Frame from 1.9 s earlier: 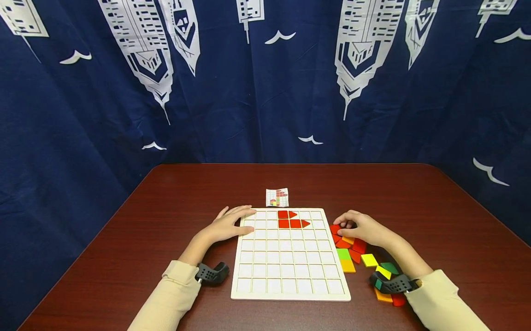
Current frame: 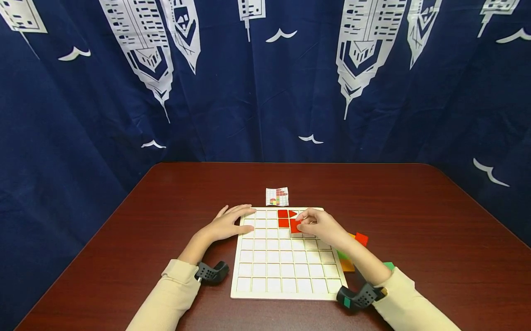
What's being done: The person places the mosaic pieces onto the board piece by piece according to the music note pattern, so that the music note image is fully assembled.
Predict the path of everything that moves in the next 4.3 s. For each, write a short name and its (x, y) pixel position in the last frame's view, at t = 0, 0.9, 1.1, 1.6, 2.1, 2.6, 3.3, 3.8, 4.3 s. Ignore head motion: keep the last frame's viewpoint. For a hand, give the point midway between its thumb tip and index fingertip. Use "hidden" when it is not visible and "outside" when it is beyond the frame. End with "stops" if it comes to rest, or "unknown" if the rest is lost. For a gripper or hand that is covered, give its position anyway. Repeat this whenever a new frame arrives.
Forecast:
red square tile: (296, 226) (286, 232) stops
right hand: (303, 225) (293, 229) (293, 229) (292, 231) (292, 231) (296, 233) (324, 227) (356, 231) (364, 238)

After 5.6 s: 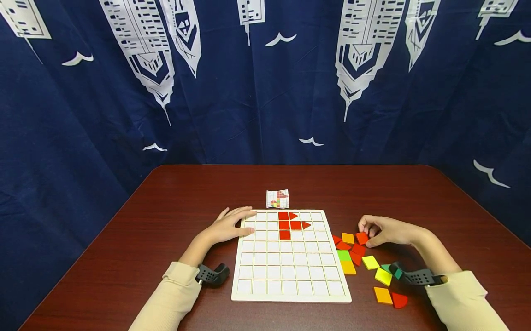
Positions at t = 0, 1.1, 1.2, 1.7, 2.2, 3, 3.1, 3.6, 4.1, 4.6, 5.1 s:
red square tile: (362, 237) (343, 228) (336, 227) (307, 227) (298, 231) stops
right hand: (369, 239) (347, 226) (340, 225) (313, 223) (304, 231) (302, 233) (302, 234) (302, 235) (303, 234) (303, 234) (322, 222)

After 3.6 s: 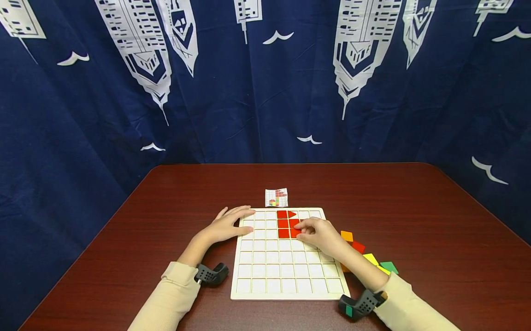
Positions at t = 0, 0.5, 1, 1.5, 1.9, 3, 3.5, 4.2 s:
red square tile: (358, 246) (358, 246) (358, 246) (358, 246) (358, 246) (360, 243) (360, 236) (343, 226)
right hand: (301, 234) (301, 233) (302, 233) (321, 221) (342, 226) (363, 243) (362, 239) (346, 224)

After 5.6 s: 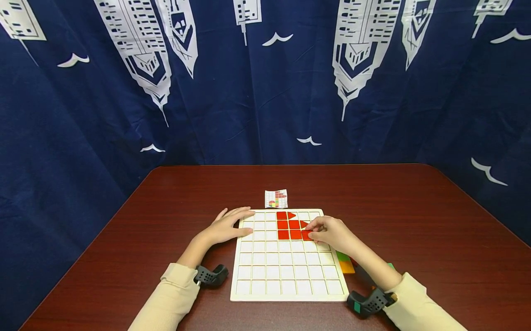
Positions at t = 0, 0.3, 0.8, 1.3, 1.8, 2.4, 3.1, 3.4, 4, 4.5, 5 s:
right hand: (313, 234) (312, 234) (313, 236) (316, 232) (333, 227) (338, 235) stops

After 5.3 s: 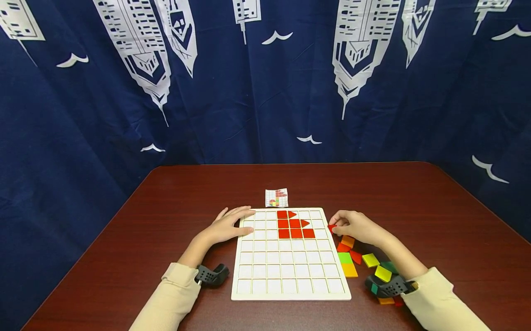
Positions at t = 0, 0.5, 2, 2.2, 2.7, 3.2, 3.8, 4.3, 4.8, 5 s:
red triangle tile: (332, 227) (327, 226) (318, 232) stops
orange square tile: (348, 241) (348, 241) (348, 241) (348, 241) (348, 241) (347, 241) (347, 238) (348, 238) (342, 231) (331, 227)
right hand: (337, 228) (331, 227) (324, 234) (325, 233) (340, 233) (350, 240) (351, 241) (351, 238) (343, 229) (332, 225)

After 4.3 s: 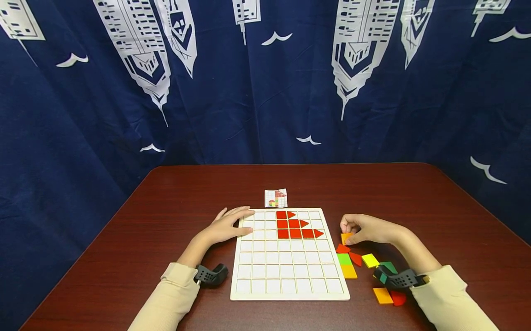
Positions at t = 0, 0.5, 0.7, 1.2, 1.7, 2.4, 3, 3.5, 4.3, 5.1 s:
orange square tile: (347, 238) (341, 231) (330, 227) (299, 233) (286, 241) stops
right hand: (350, 238) (342, 230) (331, 226) (304, 231) (294, 242) (289, 243) (288, 244) (289, 244) (333, 241) (347, 257)

